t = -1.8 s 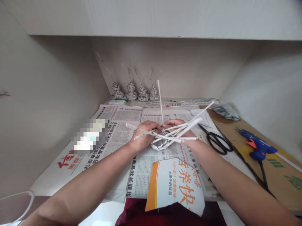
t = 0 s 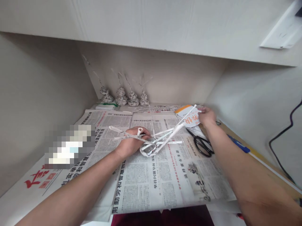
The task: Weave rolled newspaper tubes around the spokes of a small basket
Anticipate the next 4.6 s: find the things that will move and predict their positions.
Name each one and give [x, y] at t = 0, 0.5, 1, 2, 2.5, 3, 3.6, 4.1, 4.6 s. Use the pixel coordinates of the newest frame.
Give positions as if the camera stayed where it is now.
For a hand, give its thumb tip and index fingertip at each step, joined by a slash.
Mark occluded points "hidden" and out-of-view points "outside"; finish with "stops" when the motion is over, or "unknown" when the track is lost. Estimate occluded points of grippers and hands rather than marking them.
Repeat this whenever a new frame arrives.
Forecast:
small woven newspaper basket with tube spokes: [149, 147] [149, 147] [149, 147] [154, 149] [156, 150] [155, 152] [157, 152] stops
white and orange printed cardboard piece: [189, 116] [176, 119] [180, 119] [182, 121] stops
left hand: [149, 136]/[150, 137] [149, 136]/[149, 137] [149, 136]/[149, 137] [151, 140]/[154, 140] [156, 139]/[160, 141] [158, 142]/[159, 144] [159, 140]/[160, 141] [162, 148]/[164, 147] [161, 146]/[165, 147]
right hand: [199, 112]/[198, 109] [186, 119]/[186, 115] [188, 120]/[187, 117] [155, 137]/[157, 136] [158, 135]/[158, 135] [157, 136]/[158, 137] [158, 134]/[159, 133] [161, 137]/[160, 134] [166, 149]/[159, 135]

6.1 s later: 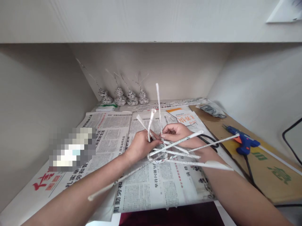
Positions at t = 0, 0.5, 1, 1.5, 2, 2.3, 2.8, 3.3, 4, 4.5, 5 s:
small woven newspaper basket with tube spokes: [158, 153] [157, 153] [152, 144] [153, 145] [154, 145] [154, 146] [155, 146] [155, 146] [155, 146] [155, 147] [154, 145]
left hand: [161, 142]/[161, 141] [161, 142]/[160, 142] [153, 133]/[150, 134] [154, 134]/[154, 134] [154, 134]/[155, 135] [153, 135]/[155, 136] [155, 135]/[156, 138] [156, 136]/[157, 138] [154, 136]/[154, 138] [154, 136]/[158, 136] [152, 134]/[154, 136]
right hand: [161, 136]/[162, 137] [157, 136]/[156, 137] [160, 143]/[160, 116] [159, 136]/[159, 135] [160, 133]/[159, 136] [161, 135]/[160, 134] [158, 136]/[157, 133] [157, 134]/[156, 134] [162, 137]/[159, 136] [160, 138]/[159, 138] [159, 148]/[157, 141]

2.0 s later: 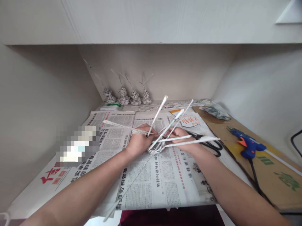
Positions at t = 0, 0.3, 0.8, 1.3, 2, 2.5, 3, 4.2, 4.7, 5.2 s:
left hand: [156, 134]/[158, 135] [156, 135]/[158, 136] [158, 135]/[159, 138] [159, 136]/[160, 138] [157, 136]/[157, 138] [157, 136]/[160, 136] [155, 134]/[157, 135] [155, 136]/[158, 136] [156, 135]/[159, 135] [159, 136]/[164, 137]
right hand: [163, 134]/[162, 136] [163, 135]/[163, 135] [161, 136]/[159, 133] [160, 134]/[159, 134] [165, 137]/[162, 137] [163, 138]/[161, 138] [161, 148]/[160, 141] [158, 147]/[162, 145] [165, 129]/[168, 128] unknown

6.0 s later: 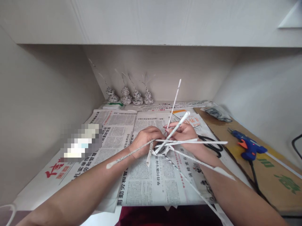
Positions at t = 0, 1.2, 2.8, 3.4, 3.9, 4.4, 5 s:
left hand: [161, 139]/[166, 142] [163, 137]/[163, 138] [161, 136]/[162, 135] [163, 138]/[164, 139] [162, 139]/[165, 141] [162, 140]/[163, 142] [160, 138]/[160, 142]
right hand: [165, 130]/[165, 128] [167, 132]/[163, 130] [166, 141]/[160, 141] [170, 136]/[166, 136] [167, 135]/[168, 133] [169, 143]/[167, 140] [167, 144]/[166, 144]

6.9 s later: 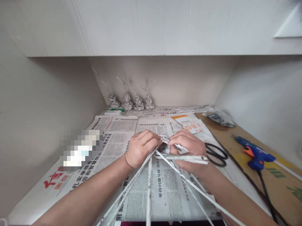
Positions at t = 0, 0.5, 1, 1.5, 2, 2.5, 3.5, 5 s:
small woven newspaper basket with tube spokes: [163, 147] [164, 146] [165, 150] [162, 150] [162, 154] [161, 154] [160, 150] [162, 153]
left hand: [160, 145]/[161, 144] [161, 146]/[162, 145] [164, 148]/[162, 148] [162, 146]/[161, 147] [161, 141]/[158, 145] [158, 142]/[162, 142] [158, 137]/[159, 138] [162, 146]/[165, 147]
right hand: [171, 146]/[168, 147] [171, 136]/[171, 134] [169, 141]/[169, 144] [167, 145]/[167, 151] [168, 144]/[166, 142] [172, 144]/[165, 143] [167, 138]/[166, 135] [168, 143]/[165, 143]

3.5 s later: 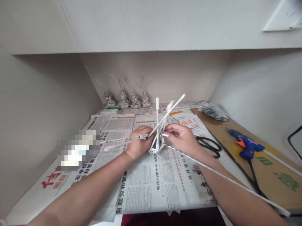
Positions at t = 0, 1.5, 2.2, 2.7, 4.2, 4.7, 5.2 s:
left hand: [155, 133]/[156, 134] [158, 141]/[161, 142] [158, 137]/[159, 141] [158, 138]/[160, 141] [158, 138]/[156, 138] stops
right hand: [164, 134]/[162, 131] [165, 138]/[162, 138] [164, 138]/[163, 141] [164, 137]/[162, 141] [166, 142]/[157, 143] [168, 132]/[165, 128] [163, 135]/[163, 137]

